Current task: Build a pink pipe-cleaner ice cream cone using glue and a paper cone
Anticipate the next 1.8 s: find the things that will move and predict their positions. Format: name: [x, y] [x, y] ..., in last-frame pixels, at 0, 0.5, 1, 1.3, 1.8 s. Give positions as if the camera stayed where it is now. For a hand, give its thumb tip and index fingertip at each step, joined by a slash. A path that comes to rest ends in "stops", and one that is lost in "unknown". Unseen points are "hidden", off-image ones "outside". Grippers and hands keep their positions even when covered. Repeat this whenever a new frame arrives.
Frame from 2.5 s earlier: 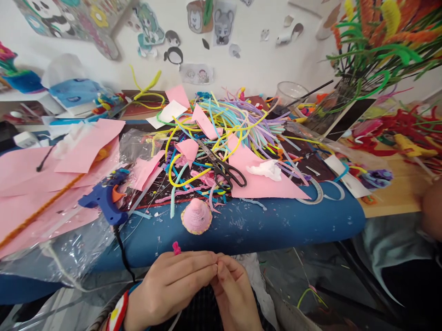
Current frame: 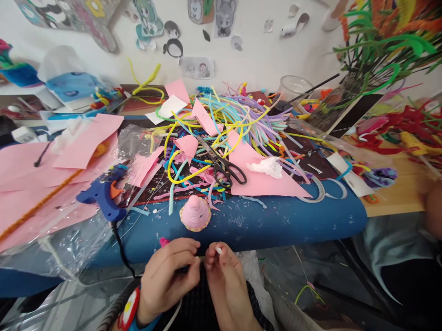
left hand: [192, 251]/[196, 259] [165, 206]/[164, 207] [201, 227]/[196, 200] [203, 231]/[196, 207] [203, 233]/[195, 209]
right hand: [221, 248]/[213, 251] [228, 244]/[226, 243] [207, 221]/[201, 219] [204, 219]/[198, 219] [197, 224]/[189, 220]

